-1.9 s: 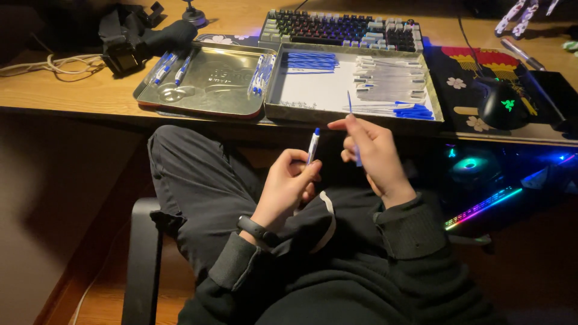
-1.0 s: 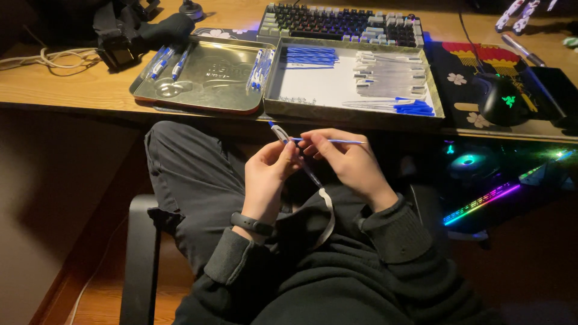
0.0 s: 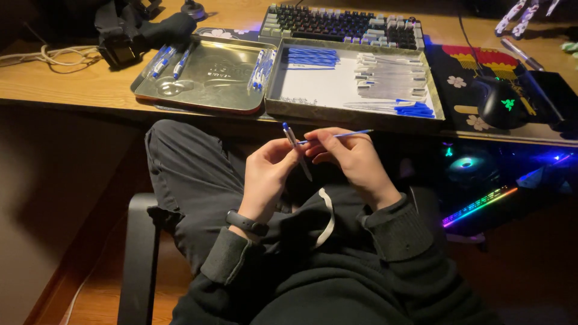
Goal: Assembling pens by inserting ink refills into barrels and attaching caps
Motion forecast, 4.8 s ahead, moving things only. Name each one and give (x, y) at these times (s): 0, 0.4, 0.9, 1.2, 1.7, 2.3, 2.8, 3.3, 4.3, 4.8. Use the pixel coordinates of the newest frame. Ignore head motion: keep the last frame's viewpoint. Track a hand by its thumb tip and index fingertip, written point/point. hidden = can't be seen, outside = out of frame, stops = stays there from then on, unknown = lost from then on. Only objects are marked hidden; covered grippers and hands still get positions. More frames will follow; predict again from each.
thin blue ink refill: (336, 136) (338, 122) (329, 135) (334, 132) (379, 109) (411, 73) (440, 98) (443, 99) hidden hidden
clear pen barrel with white clip: (299, 154) (302, 161) (305, 159) (309, 161) (319, 169) (315, 169) (316, 170) (316, 170) (314, 170) (310, 152)
blue pen plunger: (285, 126) (302, 130) (309, 142) (314, 146) (350, 127) (389, 74) (412, 102) (411, 106) hidden hidden
left hand: (305, 145)/(300, 139) (310, 156)/(304, 149) (318, 163)/(305, 161) (318, 171)/(307, 166) (321, 178)/(322, 172) (316, 179)/(318, 173) (316, 180)/(319, 175) (316, 181)/(319, 175) (318, 166)/(319, 162) (289, 136)/(287, 125)
right hand: (319, 132)/(308, 137) (327, 130)/(316, 124) (306, 147)/(308, 137) (316, 139)/(316, 134) (361, 110)/(357, 109) (403, 81)/(393, 82) (427, 109)/(424, 105) (430, 111)/(427, 111) (365, 156)/(360, 154) (333, 170)/(326, 169)

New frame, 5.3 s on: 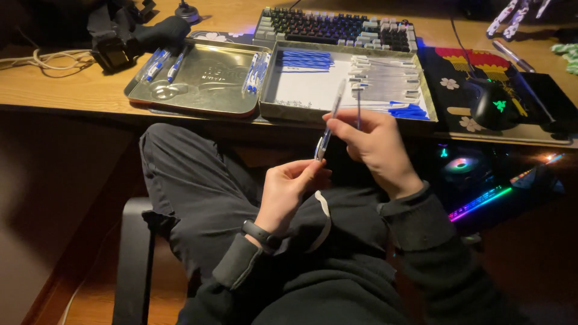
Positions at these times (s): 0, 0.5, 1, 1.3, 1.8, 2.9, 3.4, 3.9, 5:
thin blue ink refill: (359, 110) (387, 12) hidden hidden hidden (342, 65) (319, 71) (311, 84) (297, 101)
clear pen barrel with white clip: (331, 122) (339, 42) (457, 10) (418, 31) (379, 62) hidden hidden hidden hidden
thin blue ink refill: (325, 143) (315, 129) (314, 126) (314, 126) (309, 122) (306, 120) (301, 122) (300, 121) (290, 136)
left hand: (327, 165)/(328, 160) (311, 162)/(318, 160) (311, 159)/(318, 158) (311, 160)/(318, 160) (307, 159)/(314, 158) (305, 157)/(312, 155) (302, 157)/(309, 155) (303, 158)/(306, 156) (297, 156)/(304, 154)
right hand: (327, 124)/(326, 117) (353, 17)/(344, 13) outside/(503, 13) (432, 6)/outside (384, 77)/(385, 75) (318, 85)/(309, 82) (297, 94)/(298, 95) (302, 107)/(303, 101) (282, 121)/(277, 115)

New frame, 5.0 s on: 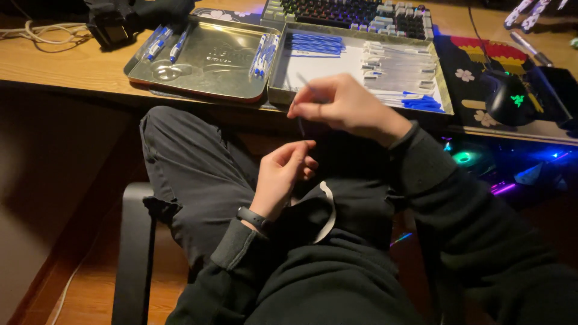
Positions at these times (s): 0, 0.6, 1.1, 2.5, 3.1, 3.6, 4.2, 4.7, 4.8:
thin blue ink refill: (310, 87) hidden hidden (352, 90) (375, 117) (376, 117) (378, 117) (373, 119) (373, 119)
left hand: (305, 146)/(312, 143) (320, 191)/(321, 194) (319, 192)/(320, 196) (324, 193)/(325, 190) (238, 63)/(234, 52) (257, 67)/(254, 69) (255, 64)/(244, 61) (255, 68)/(252, 67) (251, 63)/(251, 60)
right hand: (293, 108)/(287, 101) (333, 52)/(334, 55) (318, 55)/(318, 58) (350, 61)/(334, 78) (369, 108)/(353, 117) (370, 107)/(354, 116) (372, 107)/(355, 117) (367, 110)/(353, 119) (366, 110)/(352, 119)

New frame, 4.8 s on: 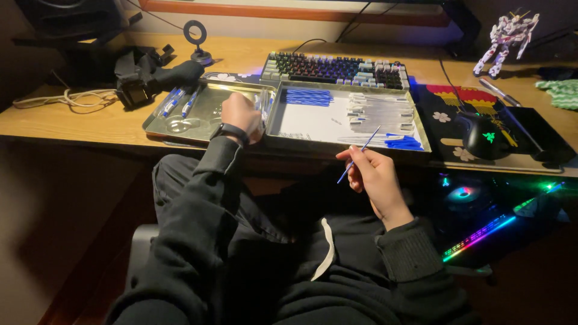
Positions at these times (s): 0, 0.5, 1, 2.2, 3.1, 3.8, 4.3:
thin blue ink refill: (359, 155) (348, 153) (339, 161) (337, 162) (340, 164) (418, 145) (411, 146)
clear pen barrel with white clip: (256, 107) (303, 155) (289, 169) (301, 182) (311, 180) (320, 197) (319, 196)
blue pen plunger: hidden (267, 169) (250, 151) (277, 156) (314, 167) (394, 137) (389, 141)
left hand: (254, 113)/(253, 111) (292, 166)/(292, 150) (283, 158)/(281, 150) (305, 169)/(301, 163) (319, 189)/(315, 182) (322, 204)/(322, 199) (321, 204)/(321, 200)
right hand: (352, 148)/(341, 156) (341, 150)/(327, 155) (325, 157)/(313, 156) (316, 161)/(305, 163) (313, 172)/(312, 167) (403, 139)/(402, 132) (395, 143)/(393, 138)

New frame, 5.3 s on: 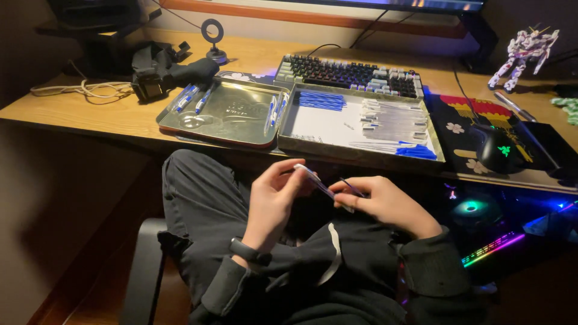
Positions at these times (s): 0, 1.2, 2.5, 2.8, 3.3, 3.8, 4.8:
thin blue ink refill: (353, 189) (370, 148) (458, 79) (484, 76) (472, 75) (426, 108) (414, 103)
clear pen barrel with white clip: (321, 185) (344, 151) (439, 78) (447, 83) (437, 79) (410, 108) hidden
thin blue ink refill: (321, 185) (334, 178) (329, 155) stops
left hand: (304, 171)/(304, 157) (338, 199)/(337, 197) (322, 188)/(326, 191) (323, 188)/(327, 193) (323, 188)/(326, 193) (320, 186)/(324, 193) (324, 189)/(325, 192)
right hand: (339, 200)/(327, 191) (340, 156)/(339, 154) (430, 85)/(430, 88) (442, 89)/(436, 72) (434, 84)/(437, 74) (409, 116)/(410, 113) (392, 111)/(390, 109)

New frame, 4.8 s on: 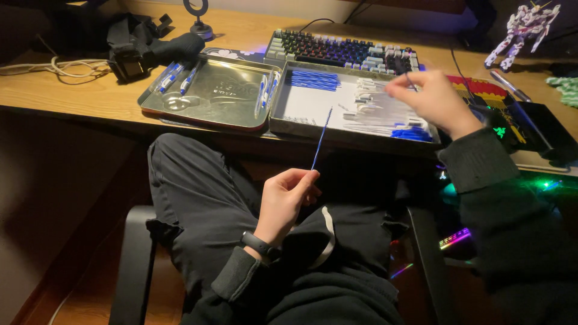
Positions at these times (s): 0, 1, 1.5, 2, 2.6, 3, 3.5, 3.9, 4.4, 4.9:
thin blue ink refill: (412, 82) (332, 96) (300, 101) (301, 92) (307, 80) (317, 64) hidden hidden hidden hidden
thin blue ink refill: (322, 140) (338, 149) (336, 148) (303, 140) (338, 89) hidden hidden hidden hidden hidden
left hand: (318, 174)/(319, 176) (328, 184)/(329, 182) (323, 183)/(326, 181) (307, 167)/(317, 165) (324, 186)/(328, 196) (326, 200)/(328, 217) (329, 202)/(329, 218) (325, 201)/(326, 215) (320, 199)/(323, 217) (319, 201)/(320, 221)
right hand: (389, 91)/(387, 89) (304, 103)/(303, 98) (299, 119)/(300, 118) (288, 104)/(289, 114) (315, 101)/(306, 93) (317, 81)/(317, 79) (310, 95)/(310, 96) (302, 88)/(303, 91) (303, 83)/(302, 87) (301, 76)/(303, 82)

